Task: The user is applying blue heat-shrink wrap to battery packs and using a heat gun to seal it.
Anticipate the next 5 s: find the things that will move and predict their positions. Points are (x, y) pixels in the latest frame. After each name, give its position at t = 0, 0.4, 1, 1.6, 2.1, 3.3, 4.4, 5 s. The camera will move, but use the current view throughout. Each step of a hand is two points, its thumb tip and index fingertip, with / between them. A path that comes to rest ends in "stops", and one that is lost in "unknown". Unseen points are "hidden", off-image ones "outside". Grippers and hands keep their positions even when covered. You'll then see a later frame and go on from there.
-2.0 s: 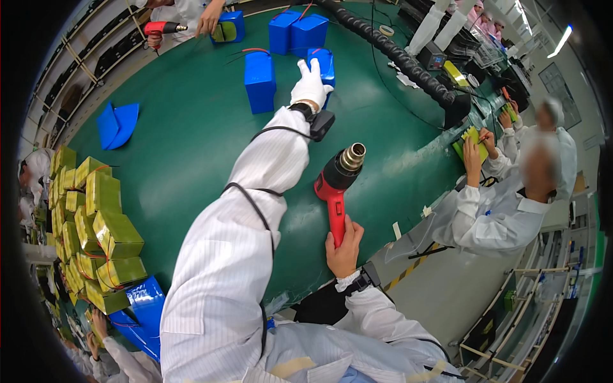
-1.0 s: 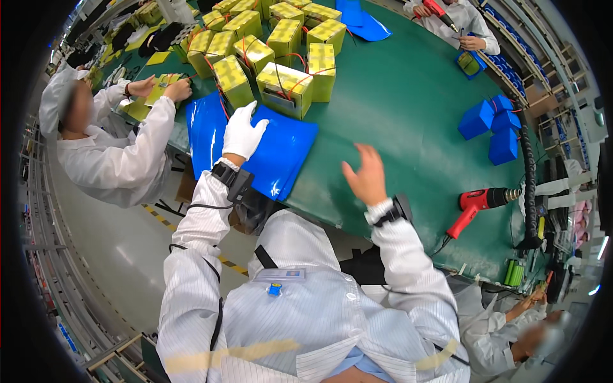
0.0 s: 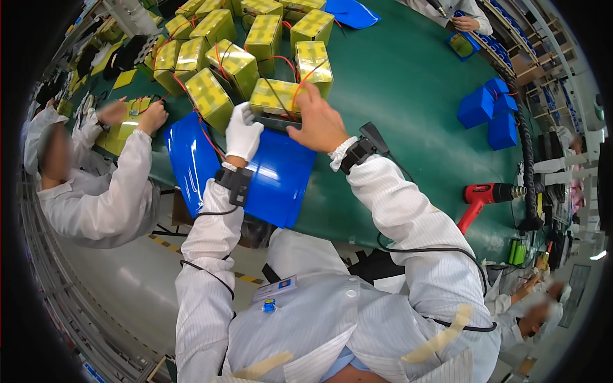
yellow battery pack with wires: (276, 103) (288, 107) (381, 160) (385, 201) (389, 203) (393, 199) stops
blue heat-shrink sleeve: (191, 158) (191, 158) (191, 158) (191, 158) (191, 158) (194, 156) (305, 183) (410, 255)
left hand: (259, 122)/(251, 101) (274, 129)/(268, 109) (357, 170)/(357, 150) (384, 167)/(382, 156) (372, 181)/(363, 156) (201, 186)/(200, 190) (260, 194)/(263, 187) (363, 243)/(367, 237)
right hand: (292, 130)/(297, 96) (303, 128)/(312, 92) (384, 190)/(401, 148) (399, 186)/(393, 170) (408, 182)/(407, 172) (215, 172)/(225, 158) (336, 224)/(345, 225) (411, 259)/(405, 269)

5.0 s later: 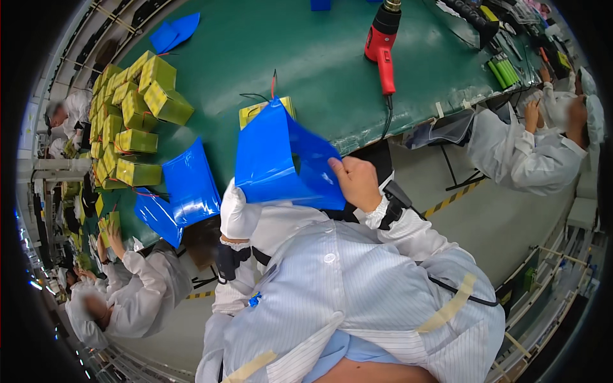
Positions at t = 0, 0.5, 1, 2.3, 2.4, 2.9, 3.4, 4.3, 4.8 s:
blue heat-shrink sleeve: (283, 161) (320, 144) (305, 118) (235, 106) (233, 103) (239, 115) (254, 118) (278, 120) (279, 128)
left hand: (238, 183)/(252, 175) (303, 147)/(311, 145) (264, 115)/(272, 115) (227, 151)/(238, 151) (227, 150)/(237, 151) (231, 147)/(235, 147) (237, 154)/(242, 154) (245, 137)/(252, 139) (249, 142)/(254, 146)
right hand: (330, 161)/(344, 174) (341, 161)/(341, 152) (309, 109)/(300, 105) (266, 111)/(257, 111) (265, 100)/(257, 101) (263, 98)/(264, 96) (279, 98)/(277, 97) (311, 118)/(299, 117) (323, 137)/(314, 128)

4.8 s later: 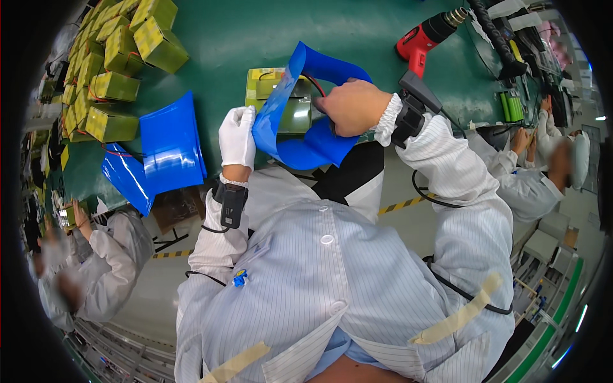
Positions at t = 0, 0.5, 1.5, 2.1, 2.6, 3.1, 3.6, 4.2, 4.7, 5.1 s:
blue heat-shrink sleeve: (306, 105) (299, 94) (280, 92) (259, 87) (259, 91) (257, 89) (284, 92) (291, 85) (293, 80) (289, 85)
left hand: (252, 108)/(256, 112) (241, 102)/(246, 105) (224, 59)/(230, 51) (210, 74)/(202, 68) (221, 89)/(219, 74) (215, 64)/(210, 63) (236, 63)/(228, 62) (238, 65)/(231, 64) (238, 64)/(233, 61) (228, 64)/(225, 60)
right hand: (343, 124)/(333, 111) (326, 116)/(321, 101) (302, 101)/(305, 103) (291, 105)/(288, 100) (296, 104)/(288, 97) (290, 102)/(281, 96) (297, 97)/(284, 84) (333, 74)/(325, 71) (336, 92)/(352, 90) (330, 101)/(336, 94)

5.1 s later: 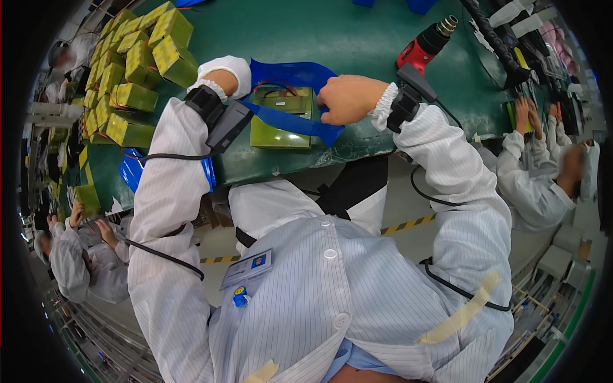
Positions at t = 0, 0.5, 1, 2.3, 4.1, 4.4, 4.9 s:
blue heat-shrink sleeve: (292, 101) (280, 105) (281, 103) (285, 111) (286, 110) (286, 110) (277, 109)
left hand: (238, 82)/(235, 79) (232, 100)/(222, 88) (240, 107)/(226, 89) (251, 103)/(239, 99) (251, 126)/(248, 104) (252, 135)/(249, 118) (251, 127)/(246, 126)
right hand: (329, 117)/(335, 110) (315, 122)/(326, 109) (297, 145)/(316, 113) (318, 145)/(306, 143) (320, 106)/(327, 76) (319, 123)/(329, 81) (305, 102)/(328, 82)

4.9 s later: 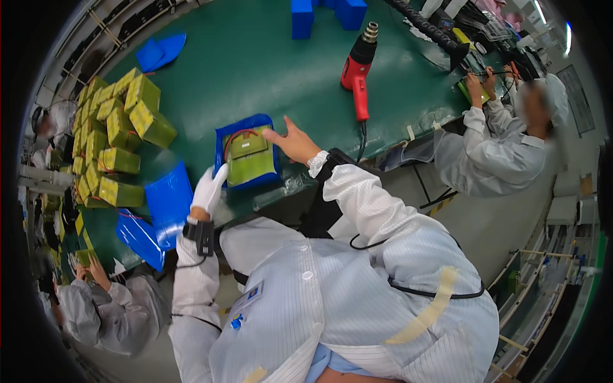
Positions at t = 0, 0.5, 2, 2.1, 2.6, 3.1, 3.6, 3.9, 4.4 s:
yellow battery pack with wires: (249, 156) (254, 154) hidden hidden (246, 140) (240, 165) (243, 169) (242, 170) (230, 173)
blue heat-shrink sleeve: (247, 150) (250, 149) (235, 163) (233, 162) (228, 166) (222, 181) (220, 183) (220, 186) (215, 187)
left hand: (227, 170)/(223, 171) (230, 182)/(252, 175) (239, 188)/(237, 180) (239, 189)/(238, 181) (211, 176)/(219, 169) (204, 182)/(216, 179) (206, 190)/(217, 187) (212, 192)/(222, 190) (219, 193)/(227, 190)
right hand: (268, 138)/(287, 116) (263, 106)/(264, 124) (238, 155)/(250, 149) (239, 155)/(253, 152) (236, 154)/(243, 131) (234, 158)/(236, 140) (247, 153)/(248, 151) (245, 156)/(247, 156) (237, 163)/(241, 163)

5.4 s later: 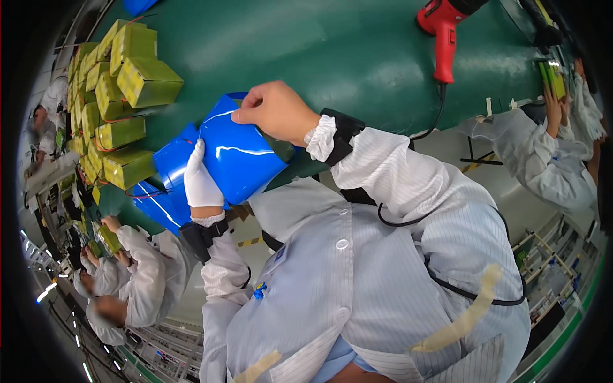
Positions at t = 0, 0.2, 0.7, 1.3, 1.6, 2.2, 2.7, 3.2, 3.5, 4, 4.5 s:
yellow battery pack with wires: (276, 146) (279, 148) (266, 124) (284, 117) (291, 114) (292, 112) (305, 116) (322, 109) (319, 110) (317, 109) (312, 104)
blue heat-shrink sleeve: (239, 150) (239, 151) (240, 143) (267, 118) (257, 123) (257, 121) (338, 98) (351, 88) (348, 87) (347, 85) (339, 79)
left hand: (195, 143)/(209, 134) (190, 141)/(206, 133) (246, 165)/(245, 155) (251, 134)/(263, 131) (250, 130)/(261, 129) (254, 125)/(264, 123) (293, 132)/(290, 123) (296, 130)/(287, 102) (293, 143)/(290, 112) (303, 148)/(293, 113) (303, 140)/(289, 111)
right hand: (230, 116)/(242, 117) (232, 116)/(246, 119) (284, 132)/(273, 116) (330, 129)/(318, 98) (328, 133)/(319, 98) (325, 131)/(313, 96) (357, 126)/(347, 111) (372, 123)/(361, 110) (374, 123)/(363, 110) (375, 122)/(364, 111) (370, 115)/(358, 106)

